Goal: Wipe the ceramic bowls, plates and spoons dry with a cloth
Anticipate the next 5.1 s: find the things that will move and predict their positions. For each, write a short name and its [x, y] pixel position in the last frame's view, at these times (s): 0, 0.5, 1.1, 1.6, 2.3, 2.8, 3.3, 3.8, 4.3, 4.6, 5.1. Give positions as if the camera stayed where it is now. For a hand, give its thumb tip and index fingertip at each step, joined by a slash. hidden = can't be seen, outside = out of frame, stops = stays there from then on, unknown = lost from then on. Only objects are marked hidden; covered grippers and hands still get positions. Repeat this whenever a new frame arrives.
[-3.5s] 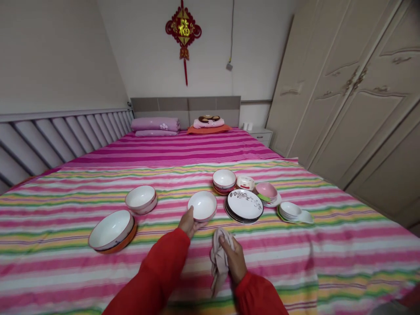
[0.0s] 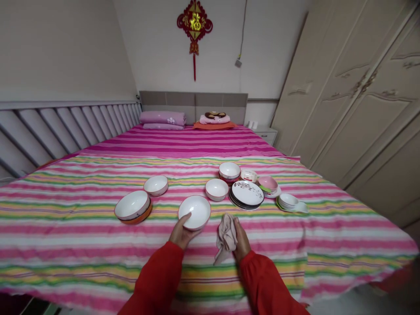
pale dish cloth: [226, 236] [203, 224] [208, 229] [205, 229] [208, 228] [208, 228] [212, 251] [224, 248] [218, 213] [201, 233] [211, 213]
white bowl with red flowers: [194, 213] [205, 220] [206, 220] [203, 222] [204, 225] [204, 224] [200, 229] [206, 235] [202, 228] [199, 224] [205, 228]
left hand: [191, 214]/[190, 209] [195, 214]/[195, 210] [203, 218]/[199, 211] [200, 221]/[195, 212] stops
right hand: [234, 218]/[226, 216] [205, 216]/[202, 217] [200, 237]/[199, 240] [200, 244]/[198, 247] [195, 252]/[194, 235] [197, 252]/[196, 240] [205, 233]/[204, 232] [219, 211]/[209, 217] [215, 213]/[215, 203] [191, 248]/[184, 232] [206, 218]/[201, 207]

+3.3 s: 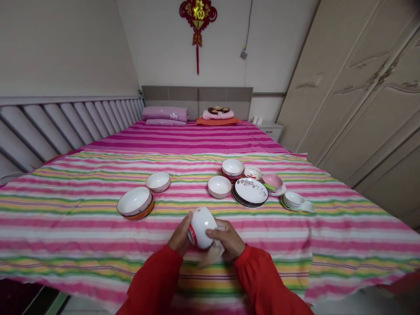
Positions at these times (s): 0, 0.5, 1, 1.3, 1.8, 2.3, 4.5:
pale dish cloth: [214, 250] [227, 246] [221, 211] [202, 231] [213, 212] [221, 238] [221, 231]
white bowl with red flowers: [202, 228] [208, 234] [204, 228] [201, 223] [207, 227] [205, 227] [206, 232]
right hand: [207, 232]/[206, 230] [222, 209]/[211, 215] [218, 211]/[218, 201] [193, 246]/[186, 230] [208, 217]/[203, 206] [219, 206]/[210, 202] [215, 210]/[208, 202]

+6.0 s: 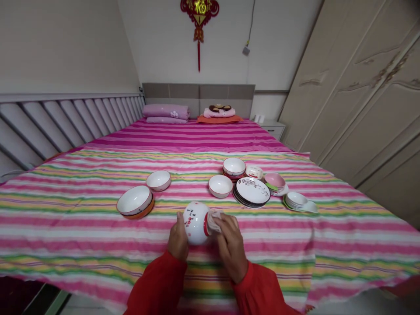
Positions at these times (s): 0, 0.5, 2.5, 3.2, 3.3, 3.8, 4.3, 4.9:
pale dish cloth: [214, 221] [218, 219] [215, 233] [218, 261] [223, 263] [220, 248] [203, 236] [203, 240]
white bowl with red flowers: [198, 223] [203, 226] [200, 227] [206, 234] [207, 235] [205, 225] stops
left hand: [181, 210]/[196, 213] [189, 214]/[202, 225] [194, 223]/[190, 213] [220, 245]/[210, 256] [221, 249]/[210, 256] [203, 225]/[203, 216] [197, 218]/[190, 206] [197, 219]/[185, 207]
right hand: [219, 233]/[207, 222] [223, 219]/[214, 216] [215, 233]/[215, 215] [216, 216]/[211, 212] [217, 225]/[212, 217] [223, 217]/[223, 206] [204, 245]/[195, 238] [204, 245]/[194, 237]

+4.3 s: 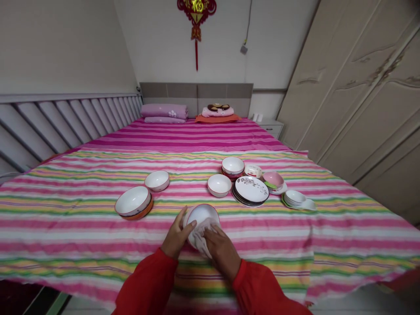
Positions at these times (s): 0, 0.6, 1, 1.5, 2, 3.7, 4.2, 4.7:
pale dish cloth: [202, 236] [202, 240] [205, 240] [205, 238] [228, 237] [225, 235] stops
white bowl with red flowers: [203, 224] [203, 224] [201, 226] [200, 224] [193, 206] hidden [219, 182] [219, 182]
left hand: [196, 219]/[189, 206] [196, 220]/[184, 207] [195, 221]/[184, 206] [191, 219]/[185, 206] [186, 203]/[189, 200] unknown
right hand: [203, 245]/[194, 238] [204, 245]/[193, 238] [204, 243]/[196, 235] [204, 242]/[195, 232] [230, 213]/[227, 212] [226, 215]/[223, 215] stops

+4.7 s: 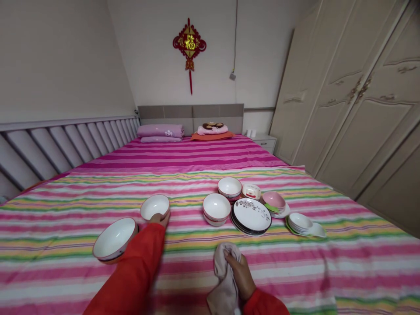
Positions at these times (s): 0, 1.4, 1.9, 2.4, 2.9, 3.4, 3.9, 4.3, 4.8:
pale dish cloth: [224, 277] [193, 270] [192, 282] [189, 284] [189, 285] [190, 294] [197, 261] [193, 270] [196, 268]
small white ceramic bowl: [156, 210] [198, 253] [199, 255] [196, 252] [198, 253] [199, 258] [200, 262] [200, 265] [196, 256]
left hand: [164, 206]/[163, 201] [185, 257]/[189, 248] [189, 256]/[190, 249] [187, 254]/[184, 240] [188, 255]/[182, 240] [188, 257]/[179, 240] [188, 255]/[190, 247] [187, 256]/[190, 252] [191, 262]/[185, 246]
right hand: [224, 250]/[221, 249] [192, 263]/[190, 246] [188, 295]/[179, 272] [183, 286]/[174, 275] [185, 286]/[176, 267] [184, 299]/[176, 274] [189, 314]/[182, 265] outside/[178, 279] [193, 291]/[185, 287]

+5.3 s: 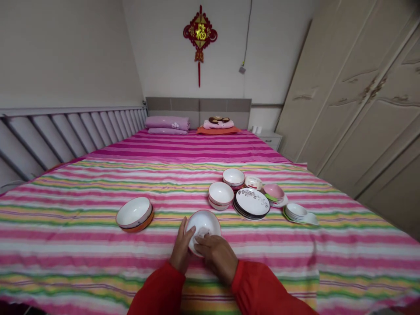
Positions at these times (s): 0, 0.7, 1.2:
right hand: [199, 251]/[192, 247] [195, 251]/[188, 243] [202, 255]/[194, 231]

